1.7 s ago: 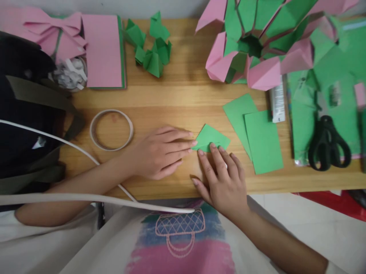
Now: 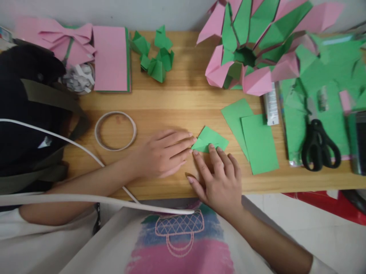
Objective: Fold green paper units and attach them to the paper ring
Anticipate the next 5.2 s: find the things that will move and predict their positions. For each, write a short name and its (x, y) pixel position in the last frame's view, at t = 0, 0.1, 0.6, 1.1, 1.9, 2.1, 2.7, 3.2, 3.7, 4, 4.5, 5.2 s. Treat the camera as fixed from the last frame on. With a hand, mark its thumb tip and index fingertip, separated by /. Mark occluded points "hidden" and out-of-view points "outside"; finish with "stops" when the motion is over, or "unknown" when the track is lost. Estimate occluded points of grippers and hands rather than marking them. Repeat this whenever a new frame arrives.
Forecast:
folded green paper unit: (209, 141) (209, 141) (210, 140) (209, 141) (209, 139) (208, 140) (209, 141) (205, 153) (199, 144) (197, 153) (203, 151) (200, 146)
left hand: (184, 158)/(191, 154) (185, 158)/(189, 155) (189, 157)/(199, 150) (187, 155)/(197, 152) (190, 156)/(195, 151) (188, 156)/(190, 154) (183, 156)/(188, 153) (202, 153)/(211, 141) (198, 146)/(204, 140) (189, 156)/(192, 158) (185, 164)/(199, 151) (183, 167)/(194, 157)
right hand: (188, 175)/(195, 152) (188, 175)/(194, 152) (188, 174)/(195, 151) (200, 174)/(210, 152) (187, 176)/(193, 152) (192, 175)/(196, 151) (216, 152)/(221, 133) (218, 150)/(215, 148) (216, 161)/(207, 151) (218, 163)/(206, 160) (214, 159)/(206, 156) (210, 151)/(209, 152)

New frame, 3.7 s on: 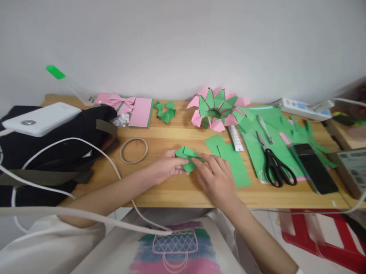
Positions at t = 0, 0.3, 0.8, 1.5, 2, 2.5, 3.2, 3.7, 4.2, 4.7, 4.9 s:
folded green paper unit: (188, 159) (187, 165) (193, 167) (191, 164) stops
left hand: (188, 161)/(193, 158) (181, 167)/(184, 170) (179, 177)/(189, 167) (177, 178)/(186, 172) (179, 182)/(187, 171) (180, 181)/(187, 171) (177, 183)/(185, 173) (177, 178)/(184, 170) (184, 170)/(182, 167) (183, 168)/(180, 167) (183, 165)/(180, 167)
right hand: (199, 170)/(193, 162) (200, 172)/(192, 169) (200, 173)/(194, 171) (197, 167)/(197, 168) (197, 165)/(197, 168) (198, 168)/(200, 159) (191, 185)/(193, 166) (188, 187)/(187, 170) stops

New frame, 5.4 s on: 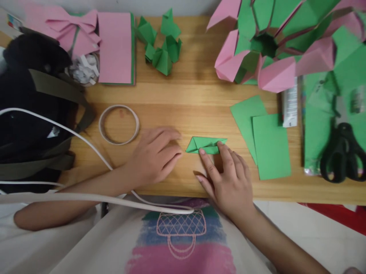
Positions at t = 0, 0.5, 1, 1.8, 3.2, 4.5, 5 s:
left hand: (179, 153)/(180, 154) (181, 170)/(189, 153) (180, 168)/(190, 151) (182, 177)/(192, 154) (178, 168)/(190, 152) (185, 176)/(195, 153) (189, 176)/(196, 153)
right hand: (196, 174)/(201, 151) (196, 173)/(202, 151) (196, 173)/(203, 150) (196, 173)/(203, 149) (196, 172)/(197, 150) (217, 148)/(216, 153) (205, 170)/(207, 152)

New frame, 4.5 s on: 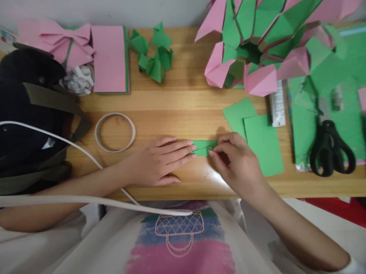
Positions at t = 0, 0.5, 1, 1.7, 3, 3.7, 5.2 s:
left hand: (183, 179)/(192, 156) (187, 179)/(193, 156) (188, 181)/(194, 156) (177, 170)/(183, 158) (196, 174)/(200, 155) (199, 174)/(200, 154) (199, 179)/(201, 153)
right hand: (212, 151)/(212, 155) (203, 172)/(203, 155) (197, 183)/(200, 155) (203, 182)/(214, 156) (215, 147)/(214, 154) (225, 148)/(219, 145) (209, 178)/(207, 157)

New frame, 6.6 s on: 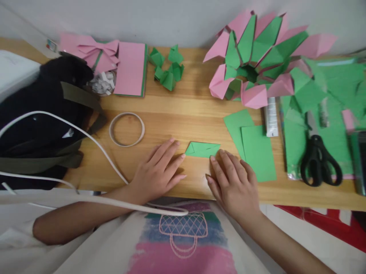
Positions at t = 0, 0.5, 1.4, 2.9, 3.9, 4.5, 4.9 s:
folded green paper unit: (202, 149) (201, 148) (260, 175) hidden hidden hidden hidden
left hand: (185, 173)/(184, 156) (175, 162)/(178, 152) unknown
right hand: (208, 174)/(212, 158) (209, 158)/(213, 152) unknown

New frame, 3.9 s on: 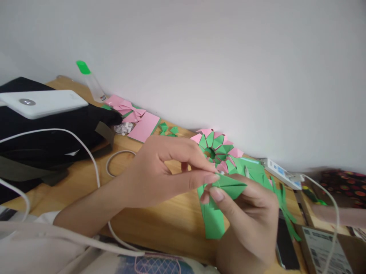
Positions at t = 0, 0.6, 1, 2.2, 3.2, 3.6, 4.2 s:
folded green paper unit: (226, 190) (221, 191) (223, 191) (217, 184) (201, 161) (210, 148) (215, 144)
left hand: (218, 175)/(220, 185) (204, 150)/(204, 174) (218, 160)/(206, 184) (211, 157)/(199, 173) (202, 145)/(189, 161) (210, 165)/(207, 110) (207, 159)/(218, 140)
right hand: (209, 188)/(208, 196) (205, 190)/(204, 206) (208, 190)/(206, 206) (199, 185)/(200, 198) (198, 184)/(180, 193) (213, 168)/(192, 185) (212, 169)/(211, 159)

